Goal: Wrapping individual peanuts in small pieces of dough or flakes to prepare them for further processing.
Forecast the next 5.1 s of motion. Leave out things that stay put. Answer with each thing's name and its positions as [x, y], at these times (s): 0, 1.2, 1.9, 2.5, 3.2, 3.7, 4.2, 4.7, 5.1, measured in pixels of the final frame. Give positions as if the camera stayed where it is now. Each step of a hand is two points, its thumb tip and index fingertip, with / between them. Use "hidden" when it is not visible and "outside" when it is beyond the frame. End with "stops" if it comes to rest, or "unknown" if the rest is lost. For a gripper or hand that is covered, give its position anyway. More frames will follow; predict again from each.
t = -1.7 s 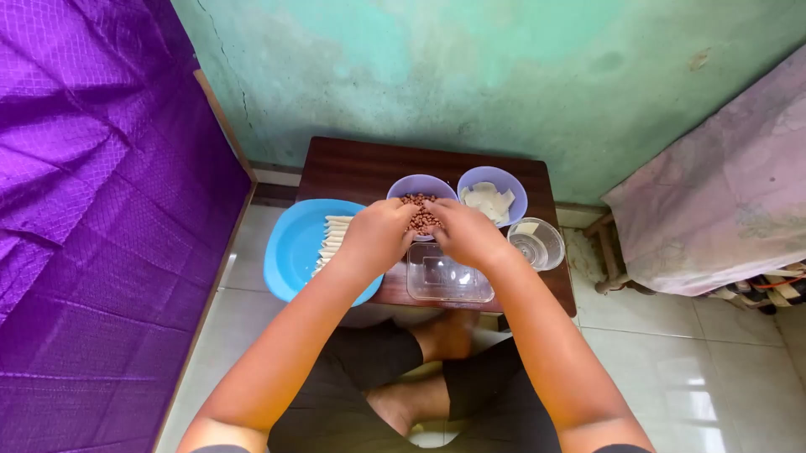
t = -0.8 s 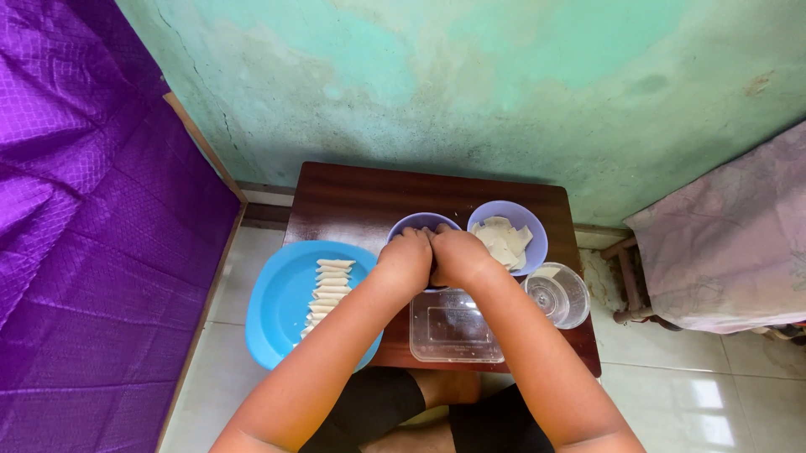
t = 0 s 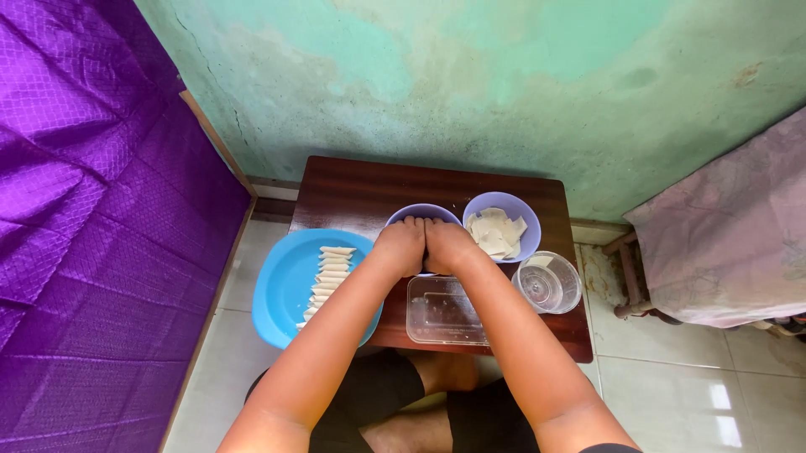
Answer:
handful of red peanuts: hidden [422, 246] [424, 241] [420, 243] [418, 240] [412, 245] [409, 248] stops
left hand: [416, 251]/[418, 229] [410, 254]/[412, 232] [412, 250]/[413, 230] [413, 250]/[413, 235] [412, 246]/[412, 233] [407, 252]/[408, 236] [399, 258]/[404, 240] [403, 261]/[405, 240] [393, 254]/[399, 243]
right hand: [427, 255]/[430, 231] [423, 255]/[424, 240] [425, 252]/[424, 240] [421, 253]/[423, 244] [418, 249]/[423, 240] [412, 253]/[417, 241] [410, 258]/[414, 241] [412, 261]/[412, 243] [419, 257]/[416, 247]

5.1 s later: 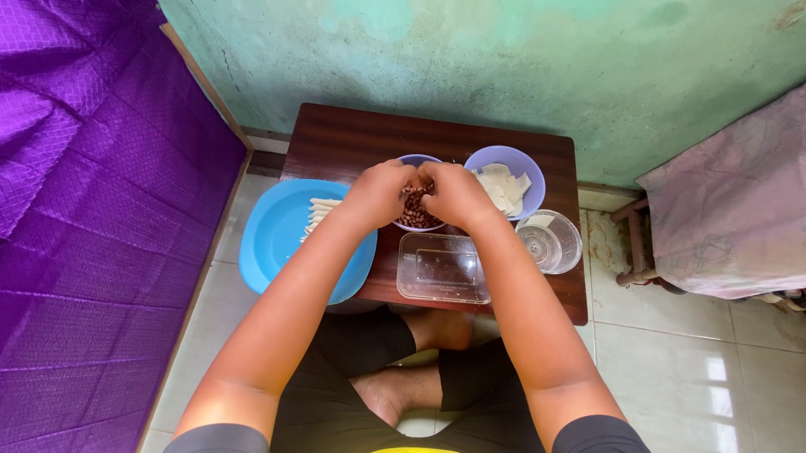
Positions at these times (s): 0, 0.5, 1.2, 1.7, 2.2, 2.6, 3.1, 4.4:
left hand: [401, 196]/[409, 185] [405, 214]/[406, 186] [405, 200]/[410, 184] [410, 212]/[412, 199] [412, 210]/[419, 192] [413, 220]/[415, 184] [410, 212]/[414, 190] [412, 190]/[423, 192]
right hand: [428, 200]/[426, 190] [420, 210]/[418, 194] [426, 204]/[423, 193] [429, 213]/[425, 197] [429, 209]/[427, 191] [429, 220]/[430, 193] [428, 216]/[426, 196] [430, 202]/[426, 197]

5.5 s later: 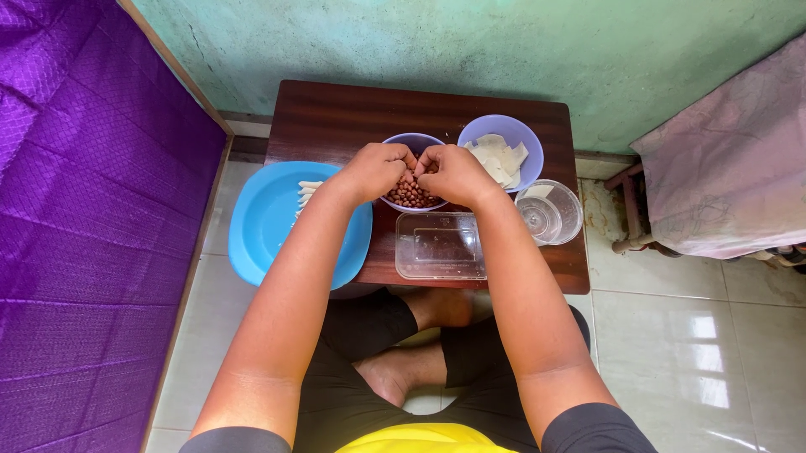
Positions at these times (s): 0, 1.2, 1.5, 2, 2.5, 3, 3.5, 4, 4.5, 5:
left hand: [397, 166]/[417, 169] [394, 168]/[413, 172] [394, 171]/[413, 166] [392, 176]/[395, 173] [406, 168]/[415, 177] [385, 138]/[402, 147] [390, 138]/[405, 146] [455, 204]/[458, 179] [487, 186]/[495, 174] [461, 157]/[465, 151]
right hand: [421, 184]/[421, 180] [413, 194]/[418, 182] [423, 186]/[417, 175] [427, 177]/[419, 177] [418, 171]/[407, 168] [418, 178]/[411, 164] [419, 190]/[410, 175] [509, 187]/[505, 178] [577, 190]/[568, 176] [514, 158]/[507, 154]

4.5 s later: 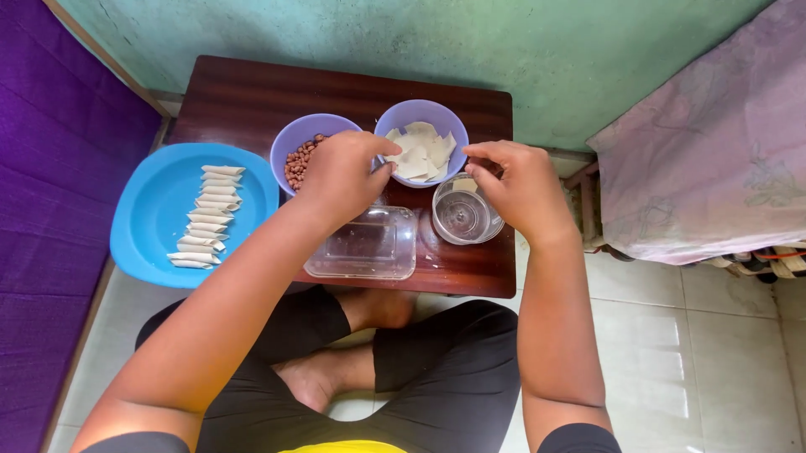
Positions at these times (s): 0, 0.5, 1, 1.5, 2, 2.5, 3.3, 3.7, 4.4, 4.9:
small square dough wrapper: hidden hidden hidden hidden hidden [419, 181] [379, 402] [384, 430] [373, 451] [393, 411]
left hand: [385, 168]/[394, 155] [377, 143]/[382, 137] [388, 143]/[385, 137] [385, 135]/[392, 126] [392, 132]/[395, 118] [406, 194]/[414, 180] [357, 423]/[363, 371] outside/[362, 396] outside/[362, 405] [380, 449]/[379, 367]
right hand: [476, 171]/[464, 156] [432, 144]/[426, 140] [425, 146]/[424, 140] [428, 131]/[431, 128] [419, 124]/[424, 117] [442, 175]/[446, 163] [393, 417]/[402, 371] [390, 450]/[408, 395] outside/[398, 424] [419, 405]/[421, 385]

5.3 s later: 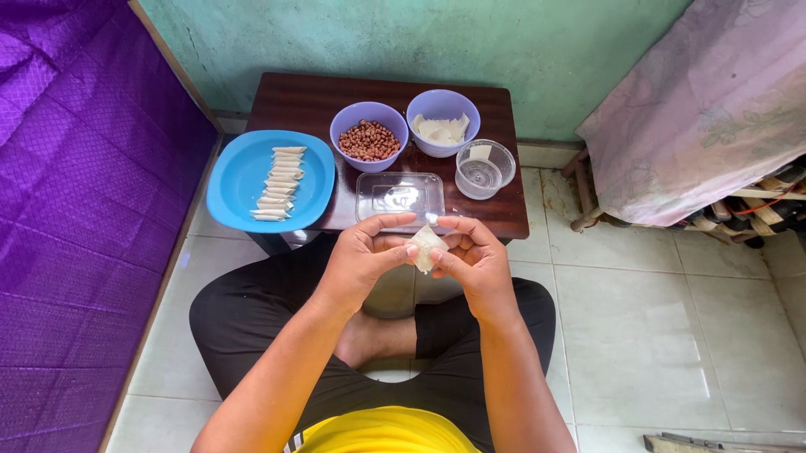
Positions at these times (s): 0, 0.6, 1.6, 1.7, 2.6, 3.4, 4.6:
small square dough wrapper: [426, 248] [424, 235] [400, 235] [399, 239] [403, 231] [393, 215] [407, 218]
left hand: [414, 254]/[409, 217] [417, 239]/[410, 202] [401, 255]/[401, 235] [403, 246]/[403, 235] [390, 240]/[396, 229] [391, 220]/[383, 207] [407, 208]/[406, 205]
right hand: [434, 253]/[441, 222] [435, 239]/[444, 204] [413, 239]/[413, 220] [408, 240]/[409, 224] [411, 240]/[410, 231] [409, 219]/[403, 214] [416, 217]/[417, 219]

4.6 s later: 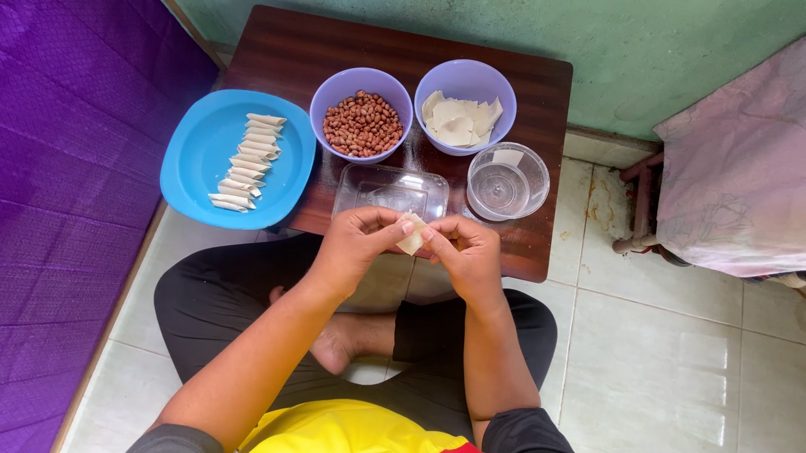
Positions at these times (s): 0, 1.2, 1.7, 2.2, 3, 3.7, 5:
small square dough wrapper: [412, 233] [415, 228] [421, 231] [420, 231] [398, 208] [400, 204] [385, 210]
left hand: [412, 226]/[412, 218] [421, 225]/[418, 214] [421, 239]/[420, 230] [406, 236]/[408, 222] [380, 224]/[392, 214] [380, 232]/[394, 217] [344, 146]/[338, 148]
right hand: [425, 231]/[426, 231] [421, 241]/[426, 247] [432, 231]/[433, 234] [433, 223]/[434, 217] [415, 220]/[411, 212] [402, 227]/[405, 215] [370, 151]/[362, 147]

